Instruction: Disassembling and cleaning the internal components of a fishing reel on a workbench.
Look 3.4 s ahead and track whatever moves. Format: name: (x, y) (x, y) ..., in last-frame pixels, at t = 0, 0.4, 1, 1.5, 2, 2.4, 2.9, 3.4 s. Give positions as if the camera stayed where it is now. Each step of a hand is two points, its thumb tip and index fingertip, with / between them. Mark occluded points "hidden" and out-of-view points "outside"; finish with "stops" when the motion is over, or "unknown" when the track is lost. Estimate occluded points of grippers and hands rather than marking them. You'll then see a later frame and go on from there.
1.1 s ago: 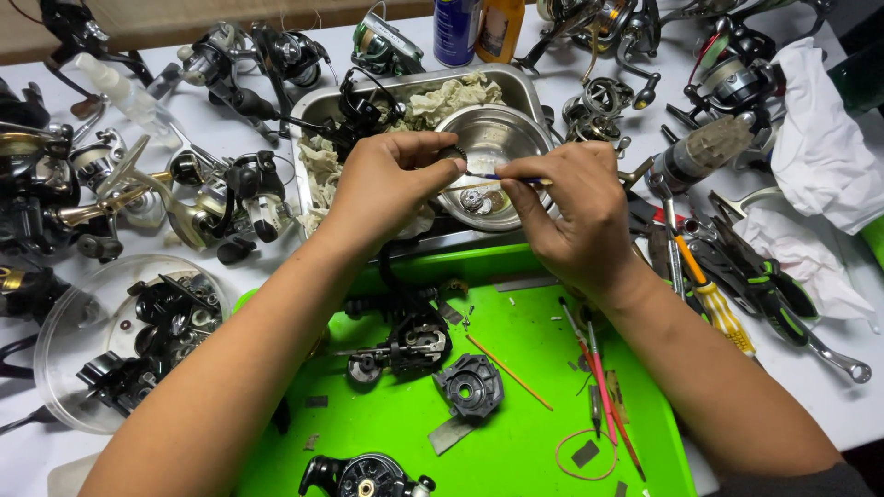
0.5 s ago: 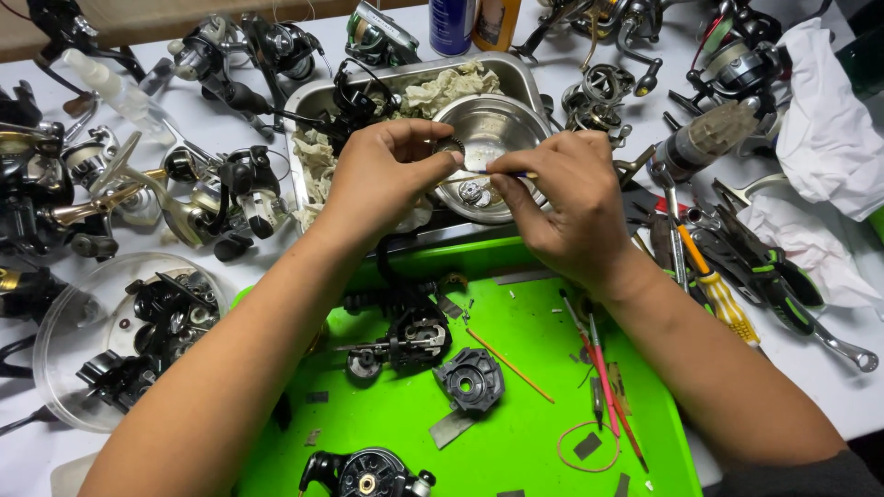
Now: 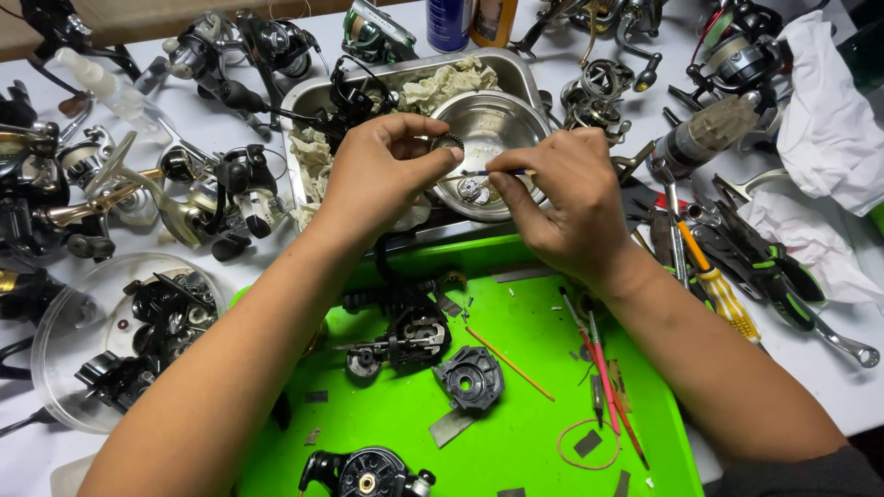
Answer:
thin blue-handled paintbrush: (497, 171) (506, 166) (504, 167) (507, 162) (505, 165) (509, 163) (503, 165) (523, 159)
right hand: (492, 171)/(490, 168) (499, 169)/(497, 163) (505, 166)/(502, 163) (502, 164)/(498, 158) (498, 165)/(496, 161) (501, 163)/(499, 157) (497, 162)/(495, 161) (518, 156)/(518, 155)

